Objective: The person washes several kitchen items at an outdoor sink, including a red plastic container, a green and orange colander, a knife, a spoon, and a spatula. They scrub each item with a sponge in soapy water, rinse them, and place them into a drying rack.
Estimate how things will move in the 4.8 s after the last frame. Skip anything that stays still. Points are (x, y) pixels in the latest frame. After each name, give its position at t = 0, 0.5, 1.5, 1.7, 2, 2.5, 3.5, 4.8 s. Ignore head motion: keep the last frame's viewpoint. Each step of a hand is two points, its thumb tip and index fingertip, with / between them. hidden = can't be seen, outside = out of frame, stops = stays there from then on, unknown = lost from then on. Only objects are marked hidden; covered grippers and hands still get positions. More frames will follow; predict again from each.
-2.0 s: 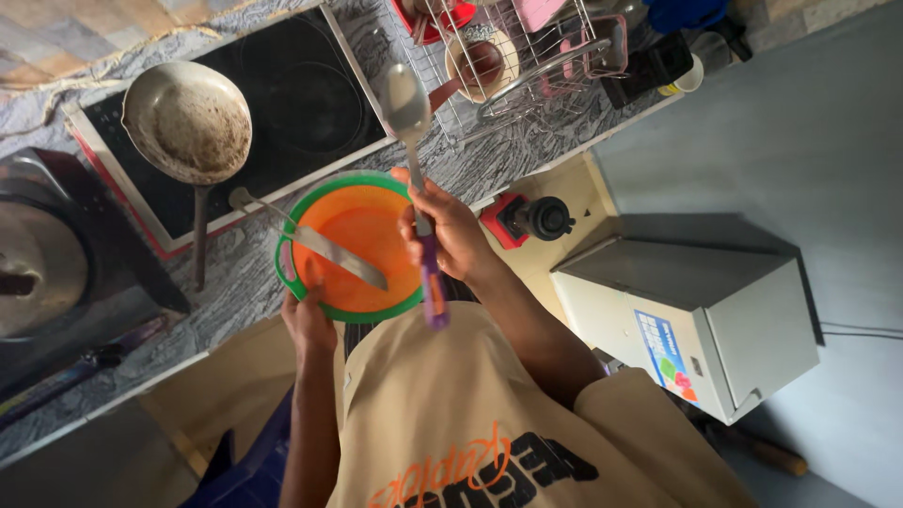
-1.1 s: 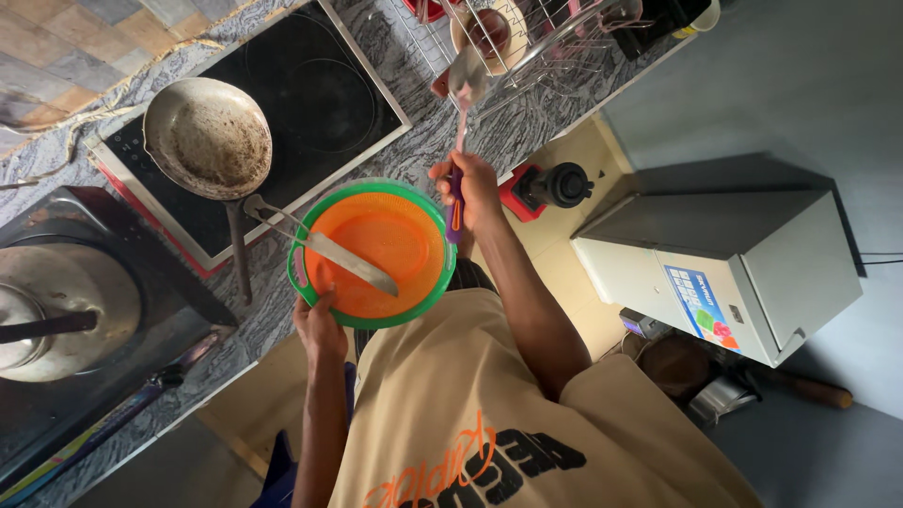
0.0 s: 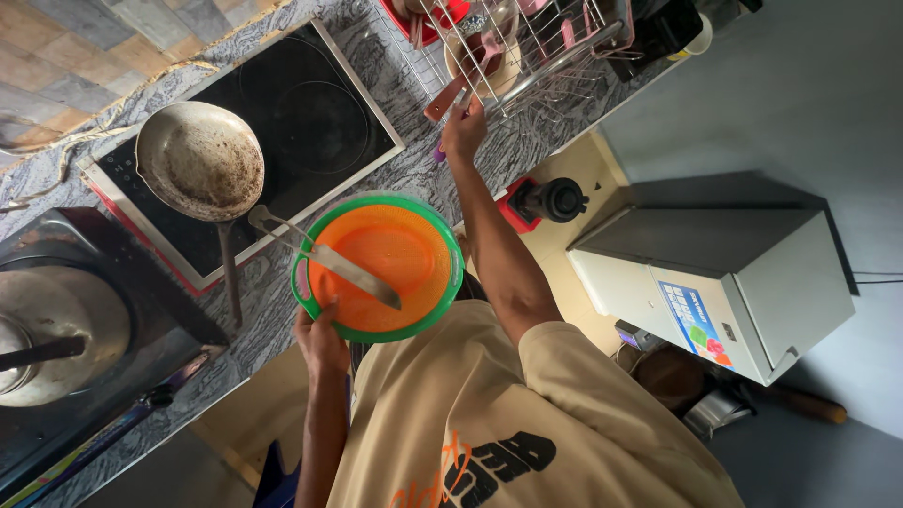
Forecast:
orange colander with green rim: (380, 267) (393, 254) (390, 239) (378, 244) (376, 246) (381, 259) (384, 256) (385, 204)
steel knife: (327, 257) (327, 257) (348, 220) (384, 175) (433, 144) (463, 78) (459, 72) hidden
left hand: (334, 302)/(325, 285) (348, 288)/(340, 272) (346, 272)/(338, 254) (339, 276)/(329, 258) (333, 280)/(324, 266) (338, 293)/(326, 273) (341, 289)/(333, 274) (370, 293)/(355, 287)
right hand: (459, 104)/(470, 93) (452, 125)/(469, 99) (371, 246)/(373, 243) (390, 209)/(388, 208) (434, 155)/(431, 157) (459, 104)/(471, 87) (438, 169)/(450, 140) (443, 173)/(439, 170)

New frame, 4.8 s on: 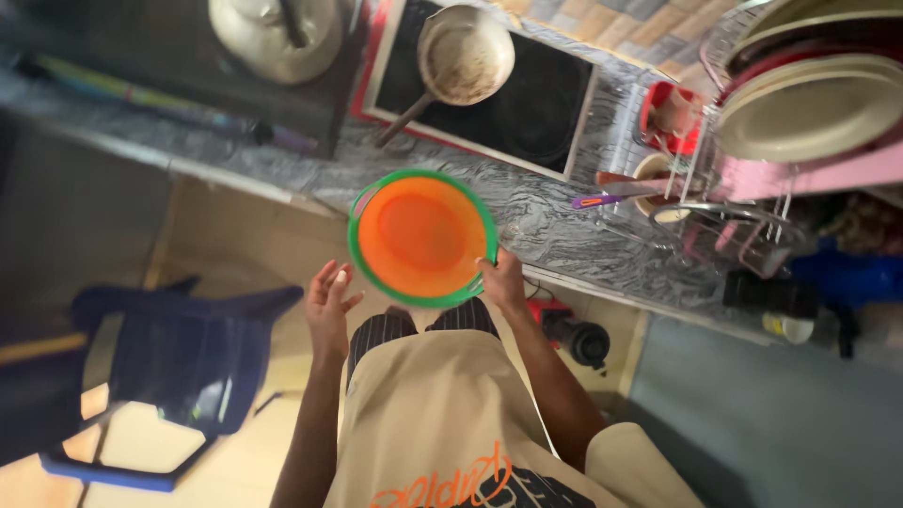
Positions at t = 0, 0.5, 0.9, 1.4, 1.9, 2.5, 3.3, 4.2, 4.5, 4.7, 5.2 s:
orange colander with green rim: (422, 237) (407, 279) (391, 308) (374, 286) (358, 263) (310, 284) (134, 181) outside outside outside outside
left hand: (342, 278)/(337, 264) (382, 330)/(373, 323) (399, 354)/(383, 350) (410, 327)/(399, 329) (411, 310)/(400, 310) (368, 338)/(360, 333) (168, 257)/(168, 254) outside outside outside outside
right hand: (481, 262)/(480, 258) (467, 254)/(460, 244) (438, 269)/(416, 242) (422, 254)/(412, 252) (398, 219)/(383, 216) (357, 236)/(339, 232) (204, 157)/(203, 153) outside outside outside outside

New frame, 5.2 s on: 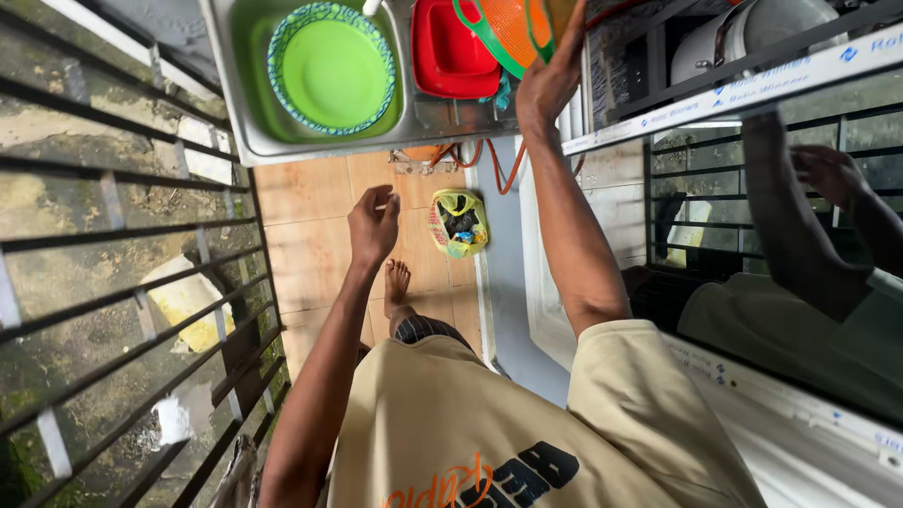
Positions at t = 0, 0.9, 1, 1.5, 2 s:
orange colander with green rim: (553, 25) (542, 33) (530, 68) (456, 383) outside
orange colander with green rim: (499, 28) (514, 40) hidden hidden hidden
left hand: (394, 197)/(389, 189) (416, 175)/(412, 165) (409, 198)/(403, 188) (408, 394)/(394, 366) outside
right hand: (544, 56)/(586, 3) (544, 77)/(591, 51) (539, 115)/(560, 118) (470, 418)/(474, 402) outside

